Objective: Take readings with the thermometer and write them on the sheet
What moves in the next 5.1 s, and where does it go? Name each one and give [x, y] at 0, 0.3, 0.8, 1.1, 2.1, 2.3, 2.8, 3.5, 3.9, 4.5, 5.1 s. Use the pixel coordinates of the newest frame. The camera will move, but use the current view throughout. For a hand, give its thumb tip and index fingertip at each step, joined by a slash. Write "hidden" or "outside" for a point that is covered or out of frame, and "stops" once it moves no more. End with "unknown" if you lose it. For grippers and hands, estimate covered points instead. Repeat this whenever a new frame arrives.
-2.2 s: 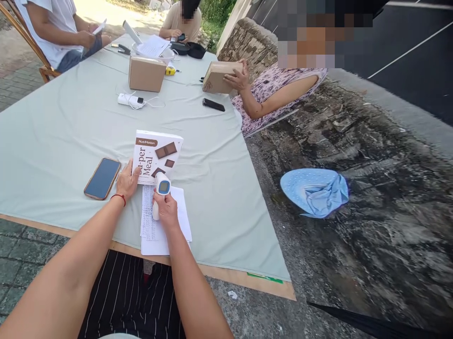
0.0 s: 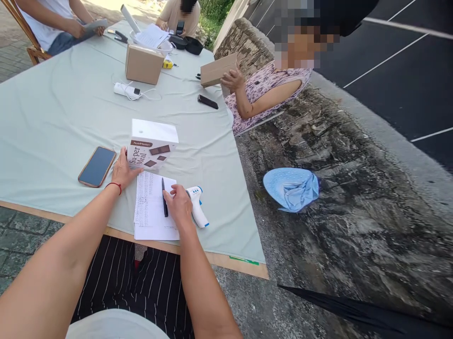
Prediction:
black pen: [164, 198] [169, 196] [174, 204] [174, 208] [171, 207] [172, 207] [172, 206] [172, 206] [173, 206] [173, 209] [165, 202]
right hand: [168, 193]/[171, 187] [171, 193]/[167, 182] [160, 196]/[157, 193] [159, 200]/[158, 200] [157, 201]/[155, 203] [158, 201]/[156, 203] [158, 201]/[156, 203] [159, 200]/[157, 202] [160, 200]/[158, 202] [164, 197]/[162, 195] [176, 187]/[174, 173]

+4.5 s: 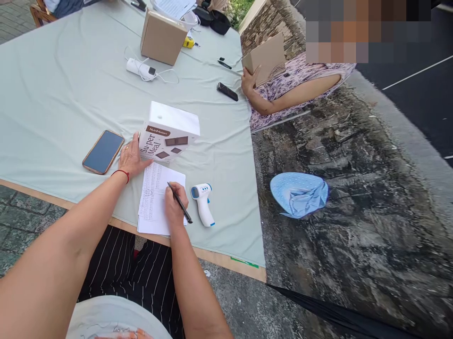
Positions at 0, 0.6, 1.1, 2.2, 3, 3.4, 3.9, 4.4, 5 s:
white and blue infrared thermometer: [202, 202] [202, 202] [202, 202] [181, 161] [182, 142] [182, 149] [198, 193] [195, 188] [196, 185]
black pen: [180, 203] [174, 193] stops
left hand: [151, 162]/[139, 131] [151, 161]/[140, 135] [154, 155]/[140, 137] [149, 149]/[143, 141] [149, 149]/[143, 141] [148, 150]/[142, 140] [147, 146]/[140, 136] stops
right hand: [170, 189]/[168, 187] [183, 180]/[182, 165] [173, 161]/[179, 147] [177, 166]/[174, 175] [176, 146]/[173, 153] [175, 155]/[173, 162] [191, 198]/[186, 203] [184, 198]/[191, 188] [186, 197]/[192, 188]

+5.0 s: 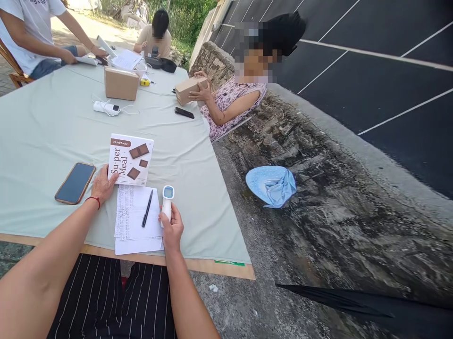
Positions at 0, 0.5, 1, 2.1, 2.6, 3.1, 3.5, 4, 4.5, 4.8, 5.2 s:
left hand: [117, 173]/[112, 165] [121, 174]/[113, 167] [120, 174]/[113, 167] [120, 174]/[113, 167] [121, 174]/[113, 167] [120, 174]/[113, 167] [121, 174]/[114, 167] [121, 175]/[113, 167] [127, 187]/[114, 167] [127, 185]/[115, 167] [125, 182]/[114, 167]
right hand: [162, 212]/[169, 203] [163, 212]/[169, 204] [169, 211]/[175, 204] [167, 211]/[173, 204] [172, 211]/[176, 204] [169, 211]/[177, 204] [176, 215]/[182, 207] [173, 216]/[173, 210] [149, 210]/[140, 203] [153, 209]/[141, 203] [152, 205]/[144, 206]

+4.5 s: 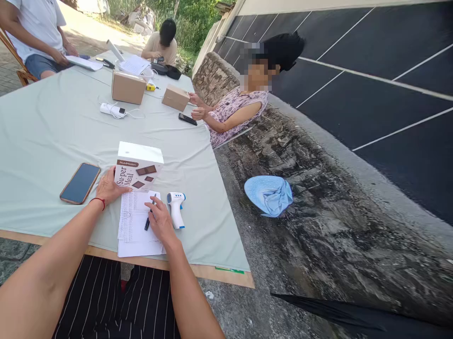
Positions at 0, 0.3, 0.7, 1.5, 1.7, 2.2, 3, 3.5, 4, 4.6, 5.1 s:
black pen: [150, 213] [150, 212] [147, 213] [151, 209] [159, 214] [170, 237] [176, 246] [159, 207] [158, 218] stops
right hand: [152, 213]/[143, 205] [155, 212]/[143, 205] [154, 208]/[146, 209] [147, 206]/[142, 206] [156, 210]/[151, 209] [165, 233]/[161, 231] [167, 241]/[163, 237] [147, 200]/[149, 199] [144, 214]/[144, 215] stops

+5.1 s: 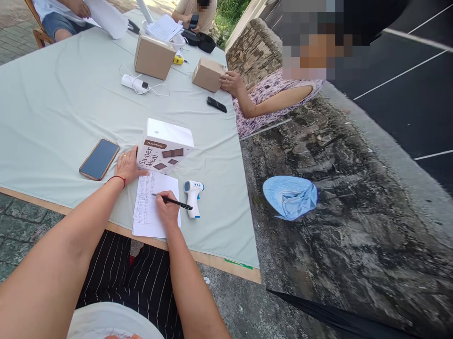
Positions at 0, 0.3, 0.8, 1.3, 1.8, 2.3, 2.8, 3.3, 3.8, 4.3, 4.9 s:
white Super Meal box: [166, 146] [166, 146] [166, 146] [166, 146] [166, 146] [166, 146] [166, 146] [161, 143] [160, 139] stops
white and blue infrared thermometer: [193, 196] [193, 196] [193, 196] [193, 196] [193, 196] [193, 196] [193, 196] [193, 196] [192, 178] [165, 165] [165, 166]
black pen: [173, 202] [171, 201] [172, 201] [174, 201] [173, 201] [175, 201] [175, 201] [164, 196] [183, 193] stops
left hand: [148, 174]/[139, 147] [148, 174]/[139, 147] [148, 174]/[139, 148] [148, 174]/[139, 147] [148, 174]/[139, 147] [148, 174]/[140, 148] [148, 168]/[140, 148] [140, 155]/[135, 147] [138, 151]/[135, 145] [138, 147]/[136, 143] [140, 151]/[136, 143]
right hand: [159, 196]/[158, 198] [158, 196]/[157, 198] [158, 197]/[158, 198] [160, 196]/[159, 198] [159, 196]/[158, 198] [160, 197]/[159, 198] [162, 196]/[161, 198] [172, 197]/[163, 184] [182, 186]/[181, 187] [155, 169]/[153, 174] [156, 171]/[153, 177]

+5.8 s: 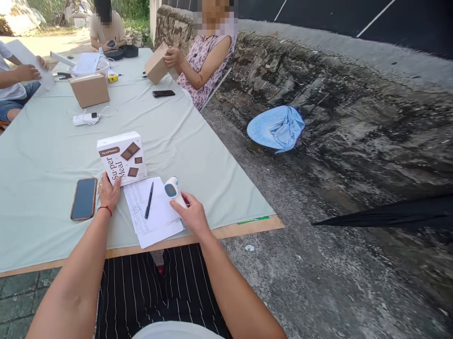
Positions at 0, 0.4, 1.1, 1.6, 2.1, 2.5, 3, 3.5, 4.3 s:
white Super Meal box: [122, 159] [128, 162] [137, 162] stops
white and blue infrared thermometer: [175, 192] [181, 187] [185, 196] stops
black pen: [149, 201] [149, 201] [153, 202] [146, 209] stops
left hand: [118, 178]/[109, 172] [123, 181]/[113, 173] [138, 195]/[115, 172] stops
right hand: [171, 202]/[174, 195] [177, 195]/[180, 184] [158, 199]/[159, 199] [151, 207]/[151, 208] stops

